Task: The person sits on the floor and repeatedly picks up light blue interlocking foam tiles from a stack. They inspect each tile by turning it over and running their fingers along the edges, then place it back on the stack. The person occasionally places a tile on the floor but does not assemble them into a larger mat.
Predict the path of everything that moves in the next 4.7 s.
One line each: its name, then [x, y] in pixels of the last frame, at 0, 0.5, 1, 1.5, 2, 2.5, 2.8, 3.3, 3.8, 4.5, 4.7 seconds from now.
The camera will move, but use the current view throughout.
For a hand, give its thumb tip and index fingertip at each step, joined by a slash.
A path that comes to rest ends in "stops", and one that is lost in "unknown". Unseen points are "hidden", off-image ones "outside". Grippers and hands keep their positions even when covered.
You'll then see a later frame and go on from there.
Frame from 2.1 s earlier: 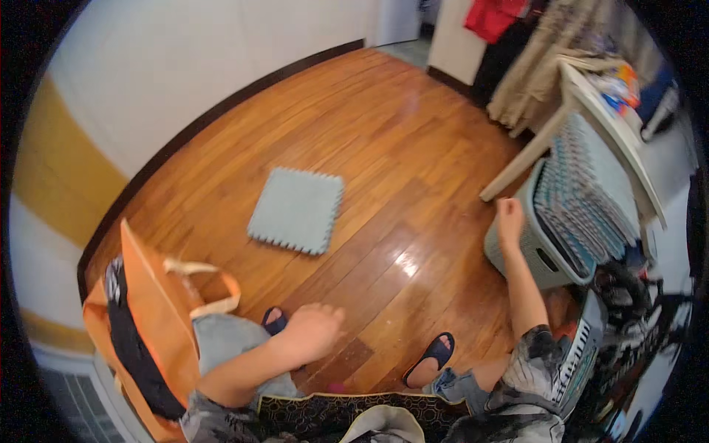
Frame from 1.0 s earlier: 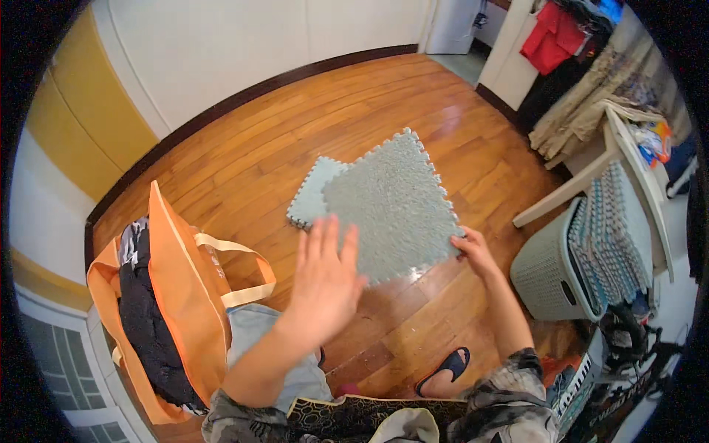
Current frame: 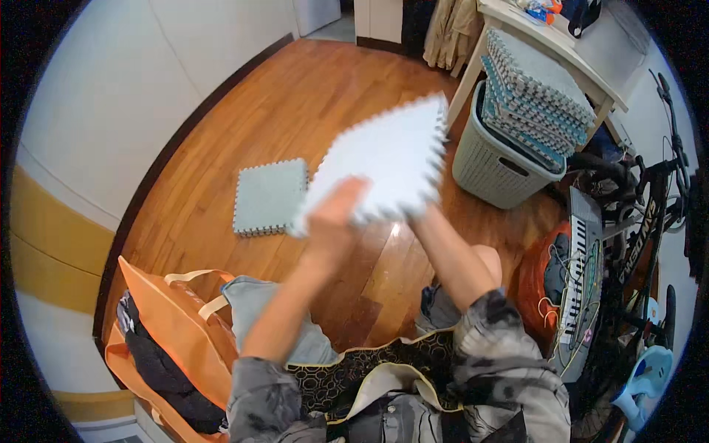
light blue fuzzy foam tile: [379, 161] [320, 112] [319, 170] [307, 203] [294, 175] [269, 173] [270, 171] [261, 177] [275, 137] [388, 157] [418, 160]
left hand: [358, 204]/[366, 182] [287, 170]/[286, 146] [343, 239]/[359, 215] [343, 244]/[362, 224] [295, 214]/[295, 205] [269, 206]/[264, 192] [273, 202]/[269, 188] [263, 209]/[269, 197] [292, 212]/[293, 198] [322, 246]/[320, 222] [330, 249]/[326, 223]
right hand: [406, 139]/[388, 143] [442, 158]/[425, 167] [381, 167]/[359, 168] [393, 187]/[374, 187] [372, 161]/[346, 175] [432, 169]/[426, 174] [445, 170]/[443, 179] [442, 186]/[437, 179] [444, 194]/[439, 176] [450, 172]/[465, 150] [438, 172]/[447, 161]

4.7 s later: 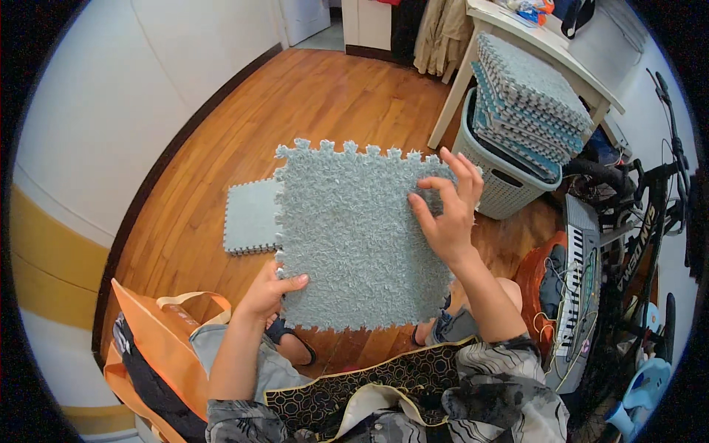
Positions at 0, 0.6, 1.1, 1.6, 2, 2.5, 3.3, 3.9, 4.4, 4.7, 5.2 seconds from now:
light blue fuzzy foam tile: [368, 235] [357, 239] [358, 250] [355, 252] [365, 251] [357, 247] [361, 244] [360, 244] [329, 235] stops
left hand: [309, 282]/[306, 252] [301, 280]/[301, 256] [307, 285]/[309, 266] [308, 285]/[313, 268] [327, 284]/[328, 278] [323, 278]/[323, 265] [327, 281]/[328, 273] [328, 283]/[329, 271] [297, 276]/[297, 260] [288, 274]/[288, 255] [286, 274]/[284, 257]
right hand: [418, 198]/[427, 187] [446, 170]/[444, 167] [383, 212]/[385, 201] [425, 172]/[432, 163] [335, 241]/[335, 233] [339, 246]/[340, 239] [334, 232]/[337, 228] [335, 218]/[339, 212] [417, 164]/[419, 154] [382, 188]/[382, 175] [379, 179]/[381, 178]

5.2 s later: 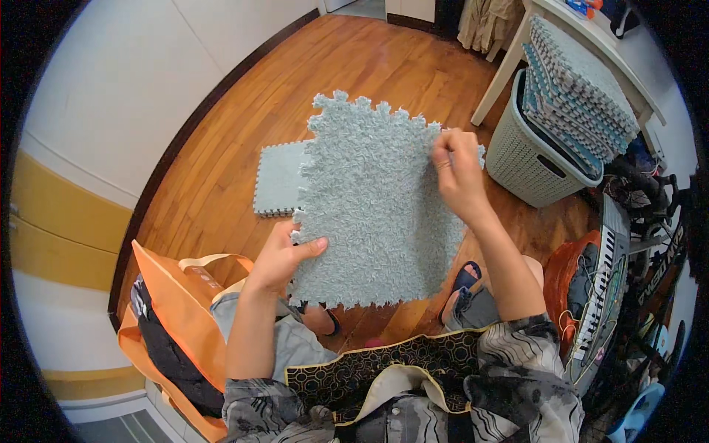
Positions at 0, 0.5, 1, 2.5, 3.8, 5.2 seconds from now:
light blue fuzzy foam tile: [379, 203] [376, 201] [385, 209] [368, 145] [348, 134] [265, 123]
left hand: [329, 244]/[326, 224] [330, 236]/[330, 222] [339, 243]/[338, 229] [332, 228]/[335, 203] [339, 230]/[345, 211] [245, 190]/[240, 180]
right hand: [437, 149]/[439, 148] [434, 176]/[434, 155] [444, 154]/[448, 152] [466, 162]/[464, 147] [396, 218]/[402, 213] [474, 148]/[476, 132]

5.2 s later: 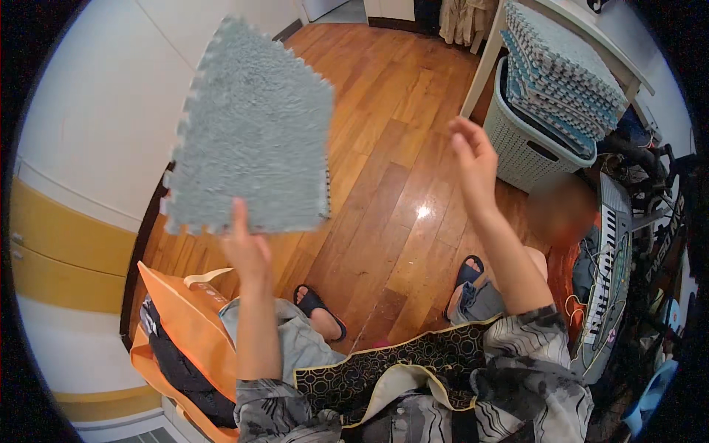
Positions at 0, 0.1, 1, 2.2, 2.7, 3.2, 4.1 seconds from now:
light blue fuzzy foam tile: [253, 138] [224, 142] [321, 185] [571, 46] stops
left hand: [237, 203]/[233, 194] [210, 202]/[204, 198] [307, 220]/[305, 207] [329, 232]/[334, 224] [360, 278]/[353, 256] [312, 276]/[304, 252] [320, 284]/[306, 253]
right hand: [454, 140]/[455, 125] [476, 134]/[483, 124] [374, 161]/[367, 164] [592, 71]/[590, 73] [481, 113]/[482, 113] [323, 214]/[335, 209] [328, 196]/[328, 194]

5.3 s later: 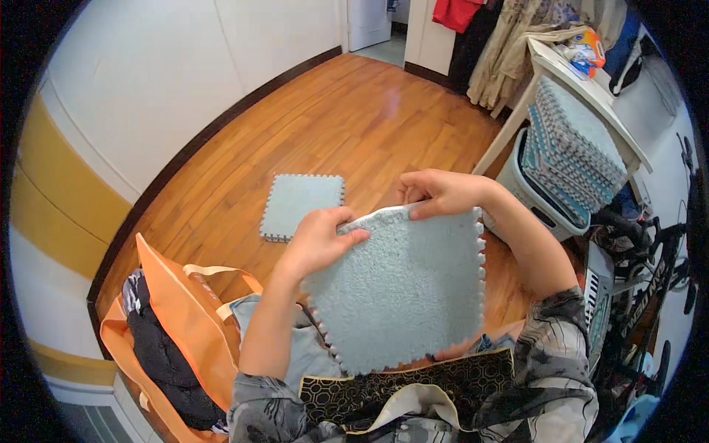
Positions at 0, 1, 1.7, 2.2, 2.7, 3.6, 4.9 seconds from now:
light blue fuzzy foam tile with one straight edge: [399, 286] [396, 320] [395, 300] [414, 206] [410, 229] [379, 192] [361, 174]
left hand: [361, 236]/[352, 223] [389, 255]/[382, 250] [364, 242]/[360, 245] [314, 201]/[326, 202] [317, 201]/[332, 195] [339, 236]/[352, 211] [319, 233]/[330, 211]
right hand: [411, 218]/[403, 207] [402, 250]/[411, 246] [480, 205]/[473, 205] [495, 219]/[486, 209] [487, 224]/[484, 202] [441, 207]/[415, 206] [417, 267]/[401, 266]

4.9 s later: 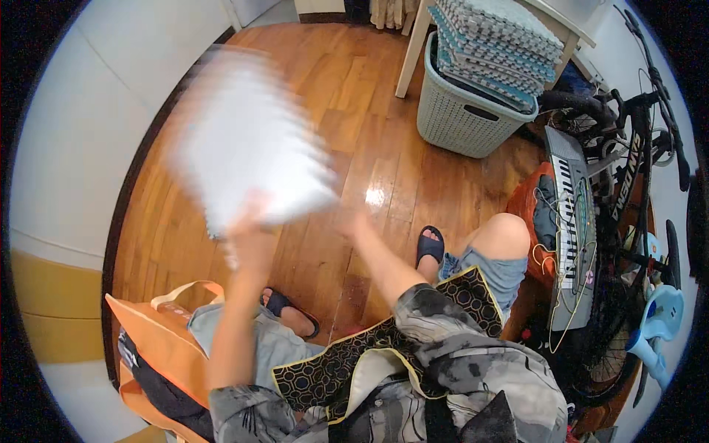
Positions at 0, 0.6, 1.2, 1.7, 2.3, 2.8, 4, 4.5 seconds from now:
light blue fuzzy foam tile with one straight edge: [249, 142] [311, 163] [292, 174] [297, 165] [296, 165] [304, 169] [207, 138] [199, 125]
left hand: [230, 218]/[231, 192] [268, 214]/[272, 195] [230, 214]/[225, 195] [245, 217]/[245, 195] [229, 201]/[226, 192] [225, 198]/[227, 192] [290, 204]/[286, 185] [276, 205]/[281, 189]
right hand: [364, 207]/[350, 212] [336, 178]/[321, 188] [384, 130]/[381, 127] [396, 128]/[388, 128] [391, 130]/[385, 131] [387, 137]/[381, 136] [320, 174]/[320, 163] [332, 170]/[333, 160]

